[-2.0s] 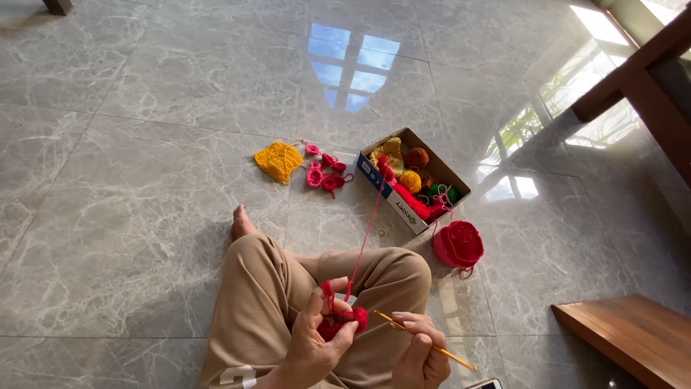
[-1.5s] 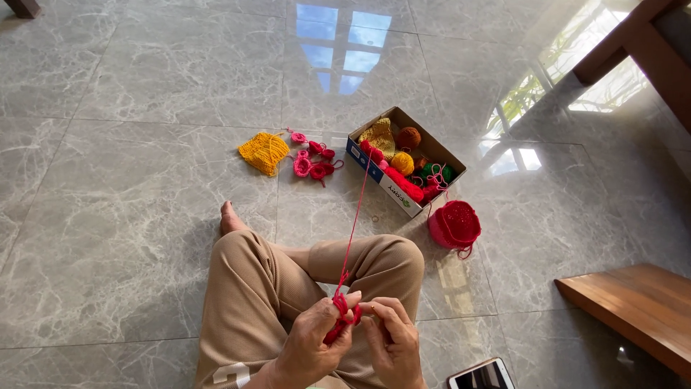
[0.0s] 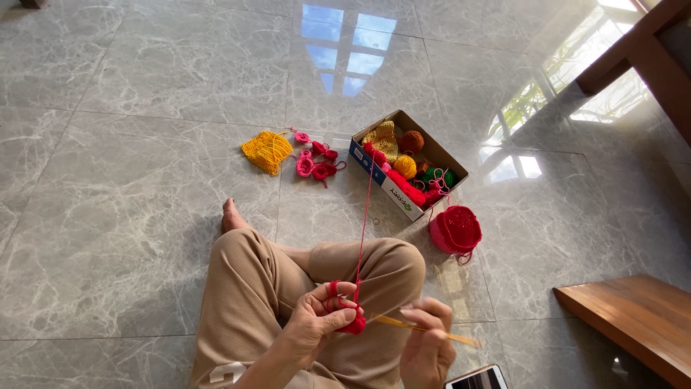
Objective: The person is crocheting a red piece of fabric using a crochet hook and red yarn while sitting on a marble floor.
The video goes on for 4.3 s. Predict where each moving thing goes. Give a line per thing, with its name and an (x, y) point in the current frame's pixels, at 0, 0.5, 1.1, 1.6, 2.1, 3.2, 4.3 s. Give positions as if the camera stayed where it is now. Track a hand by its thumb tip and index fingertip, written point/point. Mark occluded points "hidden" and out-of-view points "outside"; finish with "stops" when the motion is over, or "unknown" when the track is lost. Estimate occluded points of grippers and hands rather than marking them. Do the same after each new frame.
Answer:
orange crochet hook: (425, 328) (411, 330) (412, 330) (410, 328) (398, 319) (403, 328) (405, 325)
left hand: (350, 313)/(353, 288) (350, 319)/(351, 308) (350, 318)/(351, 308) (350, 317)/(352, 310) (357, 326)/(356, 313) (358, 320)/(353, 305) (358, 324)/(353, 313)
right hand: (438, 328)/(403, 317) (415, 327)/(393, 322) (420, 330)/(396, 323) (419, 327)/(394, 323) (415, 315)/(393, 318) (414, 330)/(395, 319) (417, 326)/(397, 318)

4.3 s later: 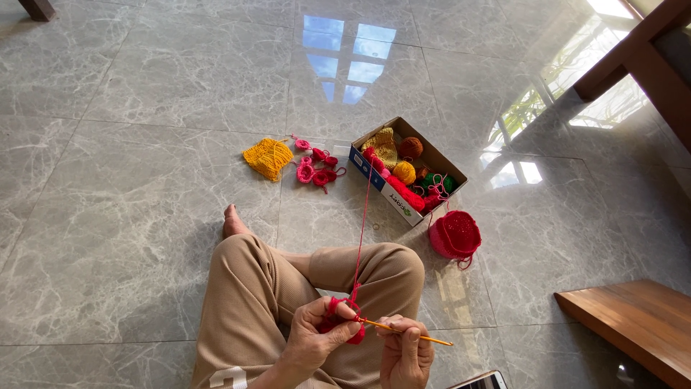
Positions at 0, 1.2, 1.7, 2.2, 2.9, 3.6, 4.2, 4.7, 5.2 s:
orange crochet hook: (404, 332) (384, 331) (373, 329) (365, 306) (381, 202) (379, 220) (389, 229) (376, 229) (386, 223)
red crochet piece with yarn: (347, 327) (348, 335) (348, 353) (349, 329) (365, 230) (357, 232) (358, 237) (357, 232) (364, 236)
left hand: (357, 331)/(352, 320) (361, 340)/(344, 272) (316, 291)/(319, 272) (317, 281)/(317, 241) (354, 203)/(323, 153) (357, 215)/(333, 193) (356, 224)/(346, 196) (357, 227)/(347, 190) (353, 227)/(342, 191)
right hand: (416, 332)/(395, 324) (397, 330)/(374, 328) (380, 322)/(359, 334) (369, 301)/(354, 305) (381, 199)/(372, 203) (371, 217)/(363, 214) (386, 227)/(378, 222) (375, 228)/(365, 226) (396, 219)/(382, 224)

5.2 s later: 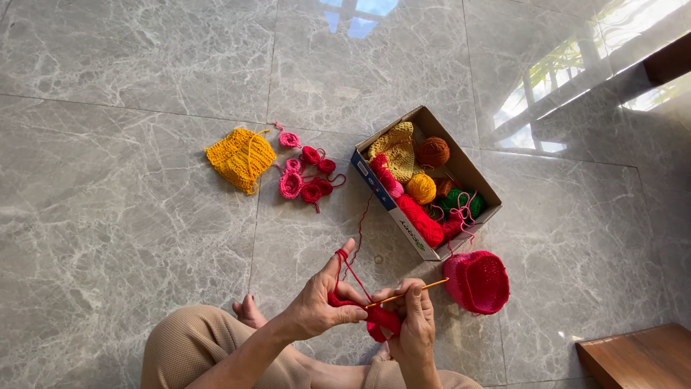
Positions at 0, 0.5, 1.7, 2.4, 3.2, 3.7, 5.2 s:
orange crochet hook: (407, 293) (415, 298) (404, 317) (378, 315) (406, 312) (408, 302) (398, 302)
red crochet piece with yarn: (377, 318) (374, 317) (370, 313) (352, 300) (355, 287) (356, 290) (364, 305)
left hand: (364, 316)/(351, 241) (358, 314)/(351, 241) (360, 299)/(351, 247) (370, 307)/(346, 243) (371, 304)/(367, 301) (365, 301)/(361, 255) (372, 318)/(353, 241)
right hand: (421, 290)/(402, 293) (420, 298)/(404, 299) (391, 311)/(385, 303) (366, 305)/(366, 298) (397, 305)/(390, 300) (412, 304)/(394, 295) (396, 303)/(383, 297)

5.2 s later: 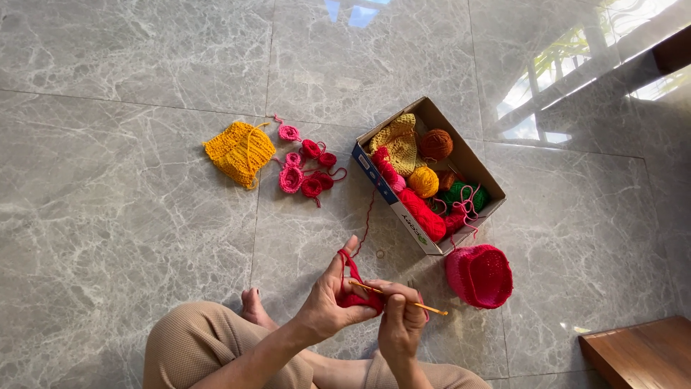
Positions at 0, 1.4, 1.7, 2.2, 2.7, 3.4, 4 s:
orange crochet hook: (398, 297) (414, 294) (420, 293) (420, 297) (419, 298) (416, 299) (402, 301)
red crochet piece with yarn: (365, 300) (376, 310) (380, 311) (377, 312) (376, 313) (375, 313) (370, 313)
left hand: (373, 314)/(353, 236) (352, 283)/(360, 255) (364, 305)/(365, 257) (359, 302)/(363, 259) (358, 299)/(364, 262) (358, 300)/(365, 286) (358, 299)/(363, 290)
right hand: (397, 298)/(384, 292) (419, 293)/(404, 288) (425, 292)/(410, 287) (419, 296)/(405, 292) (416, 295)/(402, 291) (413, 296)/(399, 294) (394, 298)/(386, 294)

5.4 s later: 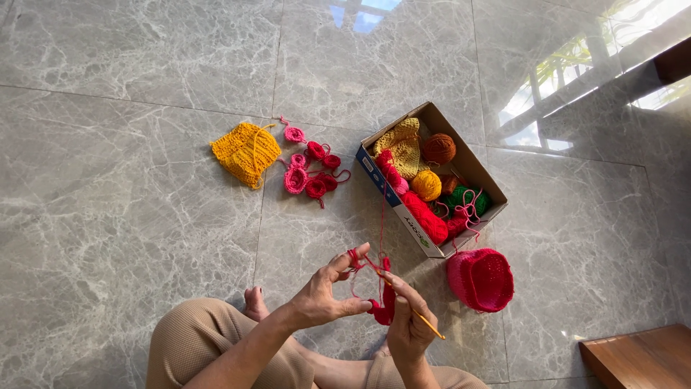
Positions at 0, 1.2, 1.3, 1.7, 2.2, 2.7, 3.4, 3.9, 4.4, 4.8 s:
orange crochet hook: (410, 307) (405, 302) (407, 301) (413, 297) (411, 292) (415, 301) (369, 321) (413, 329) (399, 303) (393, 305)
red crochet piece with yarn: (384, 300) (375, 310) (375, 311) (377, 312) (376, 318) (375, 317) (367, 289) (373, 310) (368, 304) (365, 307)
left hand: (371, 311)/(368, 246) (369, 304)/(367, 252) (367, 304)/(369, 255) (365, 304)/(360, 243) (361, 310)/(366, 244) (358, 311)/(366, 254) (358, 291)/(347, 250) (357, 298)/(357, 248) (374, 309)/(367, 251) (373, 296)/(360, 249)
right hand: (400, 297)/(395, 284) (400, 299)/(389, 288) (400, 299)/(390, 289) (415, 297)/(400, 292) (421, 290)/(407, 293) (410, 299)/(401, 301) (358, 303)/(361, 297) (400, 316)/(396, 311) (388, 300)/(382, 291) (382, 303)/(377, 292)

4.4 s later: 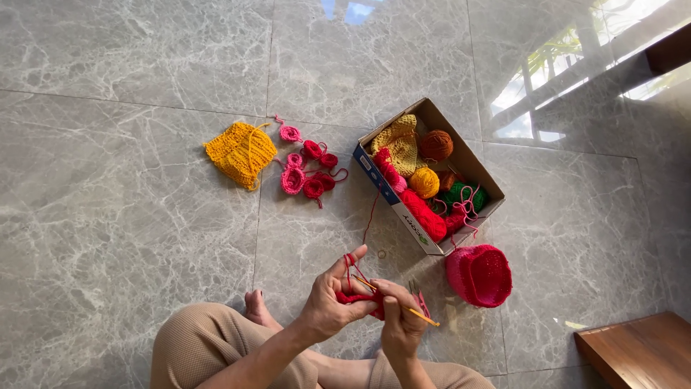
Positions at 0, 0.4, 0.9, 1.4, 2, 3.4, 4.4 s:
orange crochet hook: (397, 301) (392, 304) (402, 309) (397, 310) (423, 306) stops
left hand: (373, 307)/(365, 249) (371, 295)/(357, 247) (364, 305)/(364, 254) (371, 306)/(360, 250) (355, 300)/(357, 243) (366, 299)/(372, 290) (368, 297)/(373, 294)
right hand: (387, 298)/(380, 290) (381, 301)/(375, 290) (392, 304)/(387, 297) (385, 304)/(378, 295) (413, 301)/(406, 298) (424, 307)/(413, 303) (422, 306)/(410, 302)

